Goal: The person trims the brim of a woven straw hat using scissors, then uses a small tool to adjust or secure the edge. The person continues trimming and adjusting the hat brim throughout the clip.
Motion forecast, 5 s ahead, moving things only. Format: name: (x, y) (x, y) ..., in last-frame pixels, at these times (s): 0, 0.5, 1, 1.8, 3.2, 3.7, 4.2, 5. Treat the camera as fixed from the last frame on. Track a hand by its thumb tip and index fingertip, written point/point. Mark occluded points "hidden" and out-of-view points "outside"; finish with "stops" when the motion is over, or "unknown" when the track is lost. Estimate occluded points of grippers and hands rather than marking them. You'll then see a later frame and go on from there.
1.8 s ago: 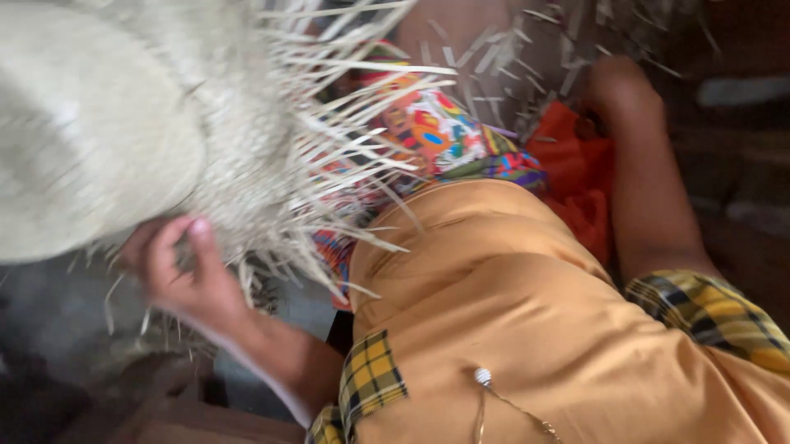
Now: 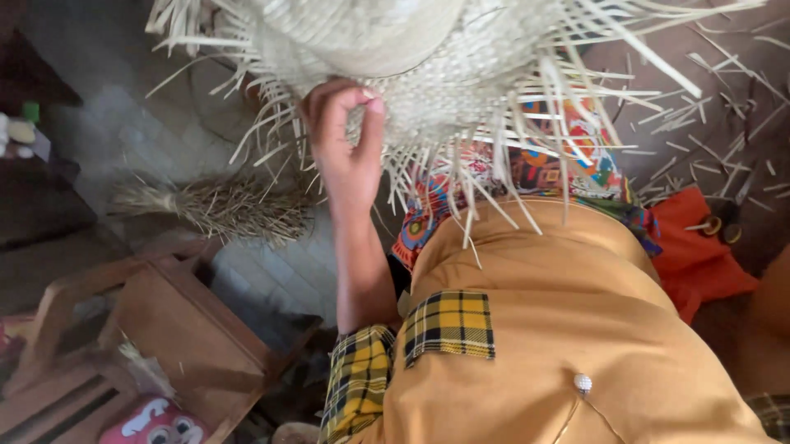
woven straw hat: (401, 55) (376, 71) (366, 70) (377, 66) (365, 68) (368, 66) (365, 67) (379, 65)
small lilac hand tool: hidden (452, 58) (414, 63) (443, 50) (403, 69) (406, 68) (401, 67) (415, 69)
left hand: (379, 103)/(372, 106) (366, 99)/(363, 93) (376, 107)/(372, 103) (373, 100)/(367, 96) (366, 100)/(362, 93) (361, 102)/(361, 90) (367, 96)/(361, 93) (374, 89)/(350, 69)
right hand: (759, 50)/(757, 41) (485, 52)/(451, 42) (436, 47)/(415, 58) (459, 48)/(449, 45) (423, 47)/(414, 57) (411, 60)/(423, 56) (409, 58)/(414, 47) (434, 65)/(424, 64)

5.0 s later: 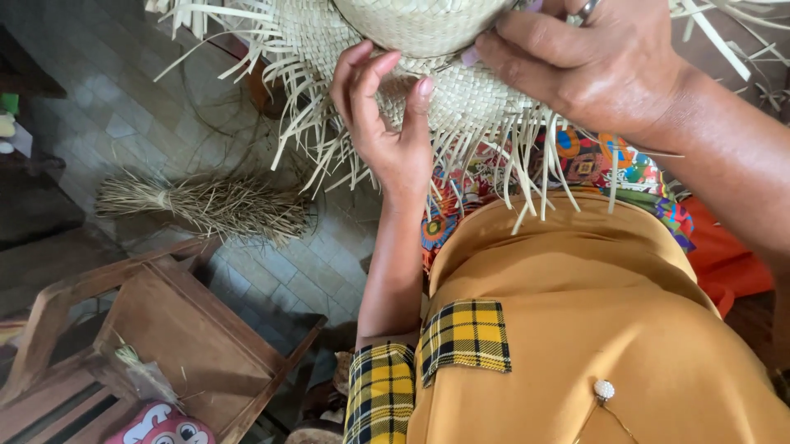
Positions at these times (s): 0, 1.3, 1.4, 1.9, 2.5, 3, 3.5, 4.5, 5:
woven straw hat: (430, 52) (434, 48) (435, 50) (439, 48) (438, 46) (435, 42) (435, 31) (434, 27) (468, 22)
small lilac hand tool: (473, 55) (473, 51) (473, 52) (475, 52) (470, 55) (470, 55) (500, 42) (513, 36) (518, 24)
left hand: (423, 80)/(395, 57) (437, 85)/(402, 75) (434, 84)/(402, 71) (433, 78)/(401, 62) (432, 73)/(402, 67) (428, 79)/(388, 50) (433, 73)/(392, 42) (438, 65)/(421, 49) unknown
right hand: (495, 51)/(484, 50) (476, 41)/(474, 34) (484, 39)/(476, 38) (490, 37)/(480, 39) (476, 48)/(474, 44) (468, 53)/(476, 41) (458, 45)/(500, 34) (486, 47)/(467, 47) (476, 39)/(529, 8)

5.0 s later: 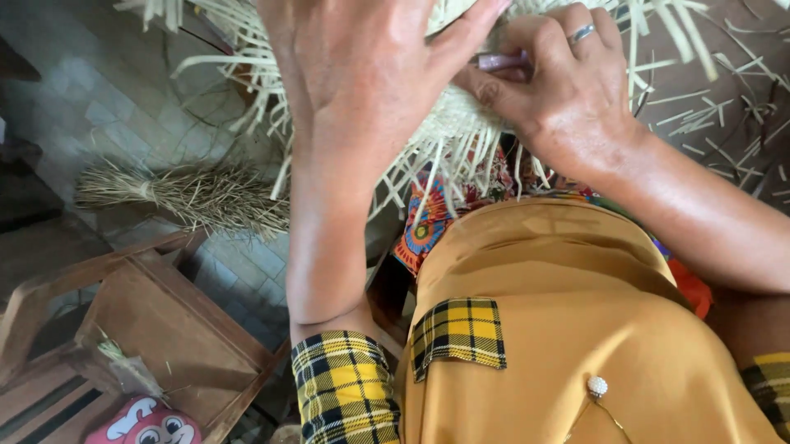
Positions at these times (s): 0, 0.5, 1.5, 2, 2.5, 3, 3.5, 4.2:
woven straw hat: (451, 55) (447, 49) (437, 35) (478, 16) (459, 30) (449, 45) (453, 41) (446, 45)
small lilac hand tool: (500, 60) (502, 72) (507, 96) (525, 77) (491, 118) (537, 67) (517, 67) (534, 46)
right hand: (459, 72)/(511, 46) (544, 29)/(555, 22) (468, 52)/(475, 59) (491, 34)/(498, 48) (461, 73)/(466, 96) (524, 93)/(522, 54) (529, 63)/(513, 56) (497, 40)/(495, 55)

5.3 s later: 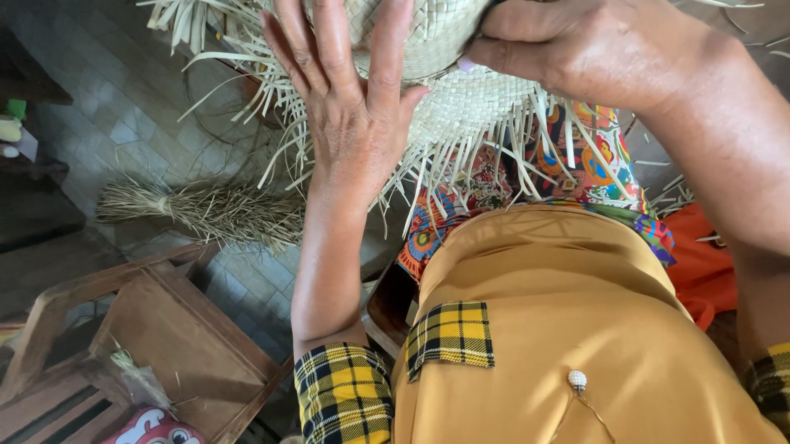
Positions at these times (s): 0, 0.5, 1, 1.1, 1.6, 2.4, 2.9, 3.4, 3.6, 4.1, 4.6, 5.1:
woven straw hat: (432, 55) (431, 53) (428, 55) (428, 55) (428, 53) (429, 60) (426, 60) (412, 64) (404, 66) (409, 61) (408, 66) (408, 67)
small lilac hand tool: (468, 63) (483, 56) (487, 53) (498, 53) (467, 63) stops
left hand: (433, 80)/(400, 1) (433, 78)/outside (433, 79)/outside (432, 79)/outside (431, 72)/(400, 1) (424, 64)/(405, 4) (410, 60)/(401, 10) (390, 78)/(385, 53) (398, 111)/(390, 106) (424, 105)/(417, 100) (427, 108)/(416, 97) (430, 108)/(423, 105)
right hand: (490, 59)/(467, 50) (511, 44)/(477, 48) (495, 49)/(479, 51) (486, 48)/(477, 57) (526, 51)/(464, 61) (517, 44)/(472, 55) (502, 46)/(461, 68) (485, 56)/(468, 61) (483, 61)/(465, 60) (485, 59)/(475, 59) (482, 61)/(466, 60) (476, 65)/(460, 65)

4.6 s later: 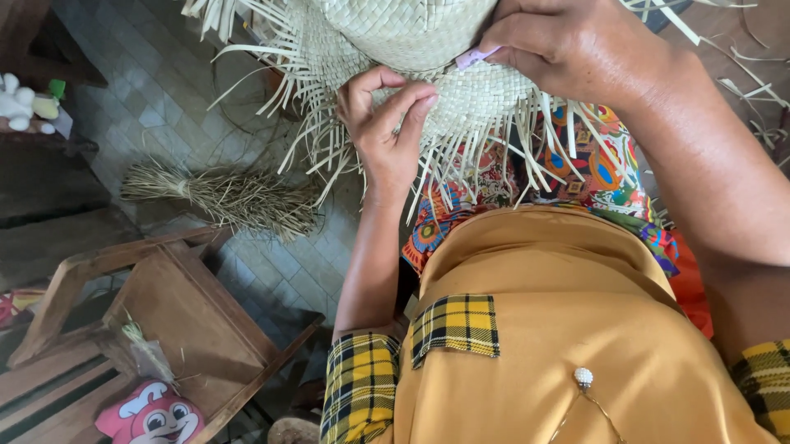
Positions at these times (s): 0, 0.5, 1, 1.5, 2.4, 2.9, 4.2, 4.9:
woven straw hat: (420, 55) (420, 56) (418, 56) (419, 59) (415, 59) (449, 55) (413, 36) (408, 34)
small lilac hand tool: (475, 55) (476, 56) (474, 57) (474, 58) (465, 61) hidden (463, 91) (459, 92)
left hand: (436, 98)/(427, 86) (438, 96)/(432, 93) (435, 91)/(429, 91) (434, 90)/(427, 93) (428, 84)/(409, 80) (456, 17)/outside (438, 60)/(429, 9) (418, 51)/(430, 3)
right hand: (490, 53)/(475, 52) (484, 57)/(469, 56) (483, 57)/(474, 53) (482, 58)/(476, 53) (472, 58)/(475, 56) (490, 47)/(476, 46) (432, 61)/(447, 69) (434, 63)/(444, 72)

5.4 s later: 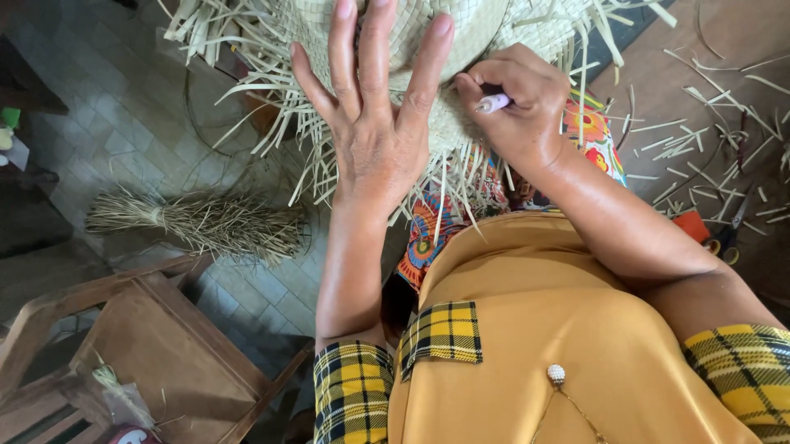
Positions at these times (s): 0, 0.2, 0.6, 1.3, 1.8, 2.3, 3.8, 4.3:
woven straw hat: (417, 55) (417, 58) (416, 59) (426, 64) (429, 65) (428, 68) (426, 70) (422, 65)
small lilac hand tool: (492, 104) (478, 120) (554, 56) (480, 145) (548, 71) (478, 116) (493, 83) (500, 75)
left hand: (415, 68)/(443, 25) (426, 68)/(444, 27) (450, 65)/(432, 31) (425, 80)/(438, 74) (425, 82)/(441, 93) (434, 83)/(441, 76) (413, 88)/(461, 83) (435, 81)/(449, 80)
right hand: (461, 73)/(470, 85) (453, 87)/(459, 81) (512, 53)/(513, 52) (454, 118)/(463, 111) (526, 79)/(526, 65) (471, 120)/(453, 94) (499, 80)/(487, 72) (507, 71)/(496, 64)

